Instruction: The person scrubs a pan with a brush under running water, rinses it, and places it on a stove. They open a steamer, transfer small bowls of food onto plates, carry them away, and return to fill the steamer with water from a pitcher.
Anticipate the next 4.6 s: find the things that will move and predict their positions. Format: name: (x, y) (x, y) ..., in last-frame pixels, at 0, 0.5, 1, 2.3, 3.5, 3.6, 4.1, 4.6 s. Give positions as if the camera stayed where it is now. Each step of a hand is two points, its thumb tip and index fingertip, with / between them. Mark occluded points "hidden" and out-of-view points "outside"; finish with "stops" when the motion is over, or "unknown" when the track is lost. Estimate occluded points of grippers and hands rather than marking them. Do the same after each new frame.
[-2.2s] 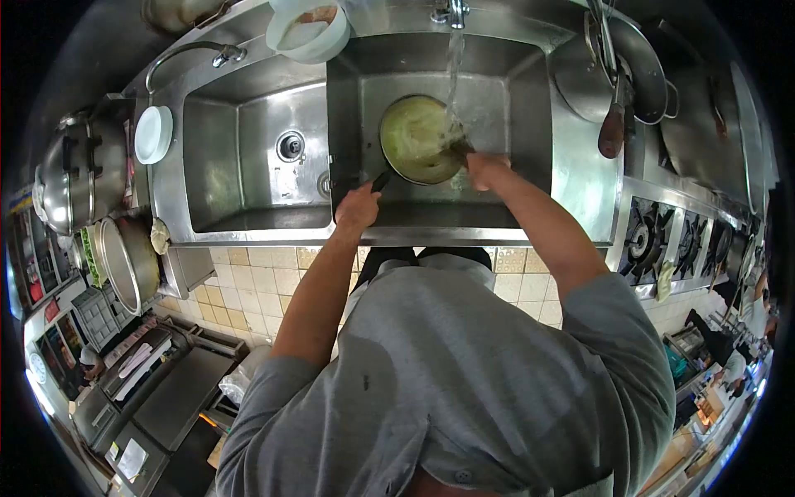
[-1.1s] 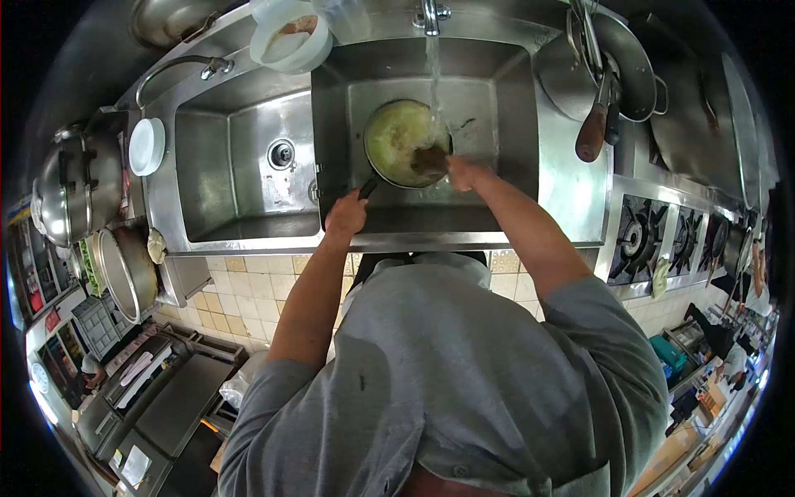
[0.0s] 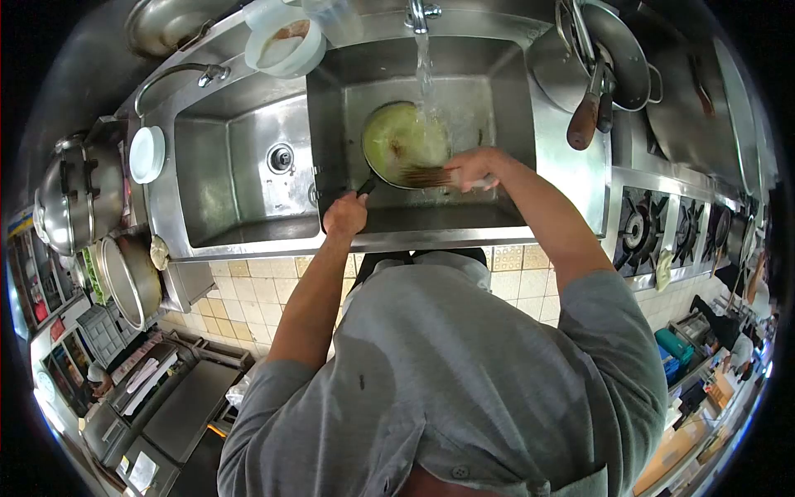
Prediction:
bamboo scrubbing brush: (434, 178) (433, 151) (394, 165) (393, 148) (407, 131) (414, 138) (373, 150) (441, 155)
left hand: (364, 194)/(352, 198) (361, 195)/(358, 186) stops
right hand: (471, 184)/(448, 166) (442, 187)/(435, 161) (414, 192)/(414, 190) (418, 168)/(413, 159) (409, 173)/(411, 150) (406, 172)/(409, 153) (364, 168)/(382, 153) (444, 187)/(441, 161)

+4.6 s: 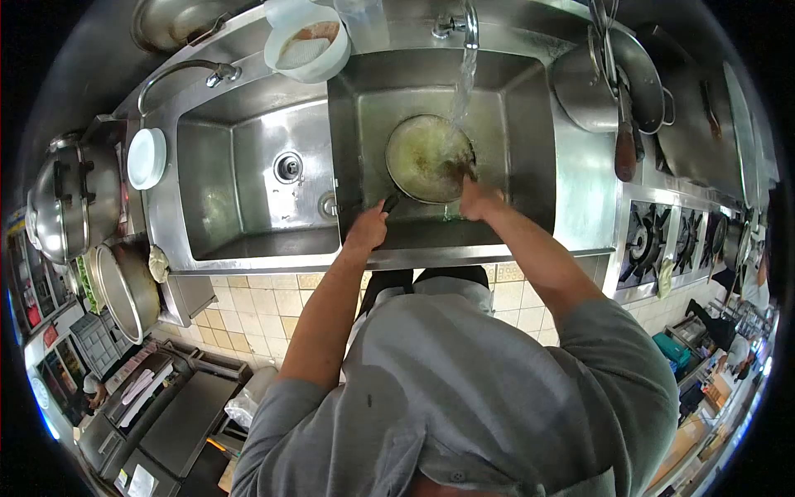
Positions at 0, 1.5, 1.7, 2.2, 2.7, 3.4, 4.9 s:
bamboo scrubbing brush: (462, 170) (421, 152) (408, 168) (421, 173) (427, 166) (404, 167) (446, 144)
right hand: (466, 203)/(461, 176) (435, 179)/(435, 171) (429, 193)/(430, 190) (439, 196)/(436, 189) (442, 200)/(441, 186) (422, 200)/(422, 170) (462, 177)/(462, 147)

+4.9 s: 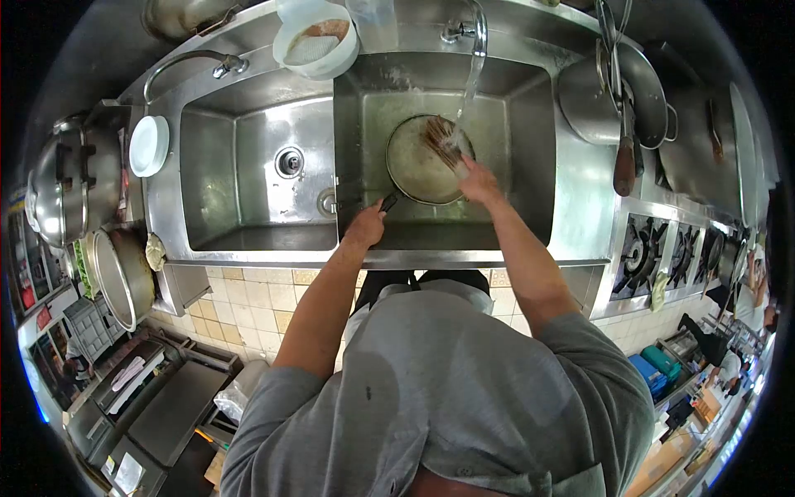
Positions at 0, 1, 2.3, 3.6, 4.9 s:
steel frying pan with black handle: (430, 159) (433, 160) (496, 159) (436, 163) (425, 160)
bamboo scrubbing brush: (448, 148) (426, 189) (535, 219) (478, 139) (412, 180)
left hand: (382, 212)/(379, 199) (383, 212)/(380, 196) (454, 66)/(474, 77) (391, 213)/(376, 212) (382, 213)/(376, 200)
right hand: (462, 182)/(464, 152) (453, 221)/(447, 199) (552, 246)/(546, 235) (498, 160)/(497, 143) (440, 207)/(431, 184)

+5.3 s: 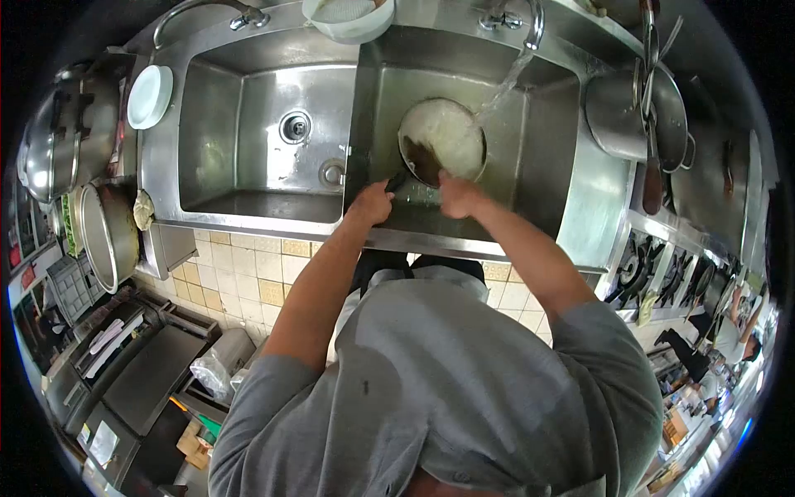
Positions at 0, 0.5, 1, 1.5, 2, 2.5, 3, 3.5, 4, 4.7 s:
steel frying pan with black handle: (441, 143) (444, 142) (446, 143) (447, 143) (446, 141) (449, 144) (453, 143) (459, 143) (469, 151) (454, 145)
bamboo scrubbing brush: (426, 165) (431, 157) (449, 159) (441, 155) (427, 151) (468, 169) (497, 154) (451, 185) (455, 193) (434, 167)
left hand: (390, 192)/(384, 179) (392, 192)/(385, 178) (394, 191)/(387, 177) (394, 191)/(388, 178) (393, 189)/(387, 174) (394, 194)/(388, 179) (394, 190)/(390, 173) (397, 189)/(395, 170) (400, 188)/(399, 167) (394, 191)/(391, 174)
right hand: (452, 200)/(447, 167) (449, 188)/(455, 161) (454, 189)/(457, 168) (447, 187)/(451, 169) (442, 189)/(446, 164) (476, 199)/(473, 166) (520, 182)/(512, 154) (489, 223)/(478, 203) (487, 219)/(478, 198) (450, 208)/(446, 199)

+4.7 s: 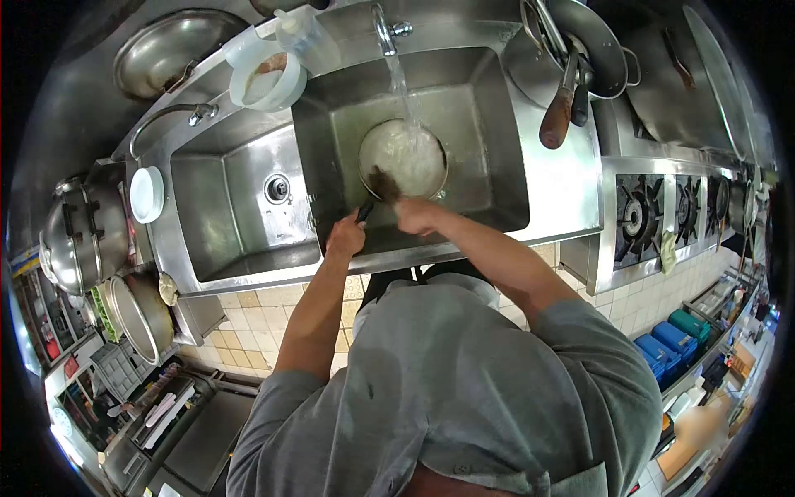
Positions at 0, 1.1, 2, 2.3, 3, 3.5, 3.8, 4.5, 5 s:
steel frying pan with black handle: (402, 162) (424, 158) (419, 138) (426, 140) (392, 164) (393, 171) (374, 154) (462, 203) (574, 279)
bamboo scrubbing brush: (386, 188) (509, 206) (504, 214) (504, 214) (504, 214) (504, 214) (504, 214) hidden hidden
left hand: (361, 220)/(356, 206) (419, 71)/(436, 88) (377, 83)/(398, 74) (395, 90)/(404, 89) (379, 208)/(370, 211) (362, 249)/(364, 246) (358, 274)/(362, 277) (423, 347)/(429, 348) (481, 405)/(482, 411)
right hand: (410, 220)/(408, 212) (493, 217)/(491, 211) (409, 81)/(417, 77) (391, 80)/(390, 78) (394, 11)/(386, 28) (524, 295)/(518, 293) (514, 344)/(508, 345) (502, 380)/(497, 384) (529, 382)/(522, 385)

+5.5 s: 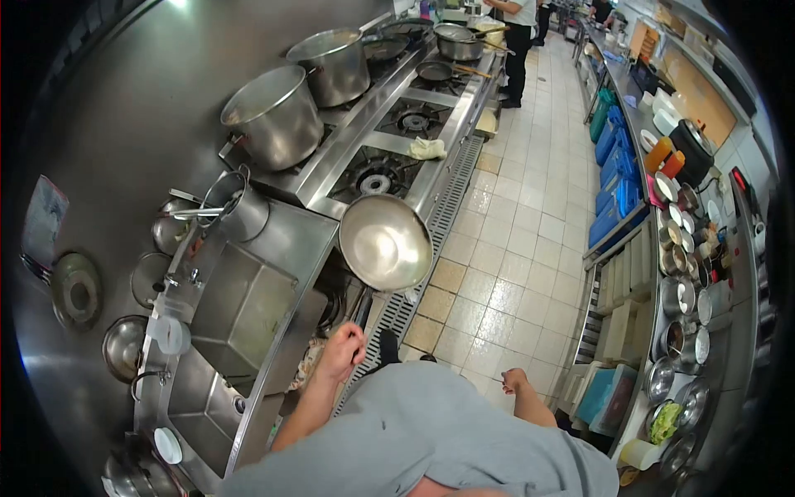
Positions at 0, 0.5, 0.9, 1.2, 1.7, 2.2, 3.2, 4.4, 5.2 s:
steel frying pan with black handle: (385, 242) (362, 177) (366, 171) (367, 170) (367, 170) (367, 170) (367, 170) hidden hidden
left hand: (362, 335)/(358, 333) (372, 230)/(372, 229) (384, 224)/(386, 221) (354, 236)/(365, 230) (319, 401)/(322, 401) outside outside unknown
right hand: (502, 371)/(501, 376) (507, 380)/(506, 383) (488, 365)/(489, 367) (499, 370)/(497, 373) (491, 357)/(498, 364) (399, 375)/(415, 377) (175, 406)/(178, 407) (162, 386)/(163, 390) (163, 433)/(166, 428)

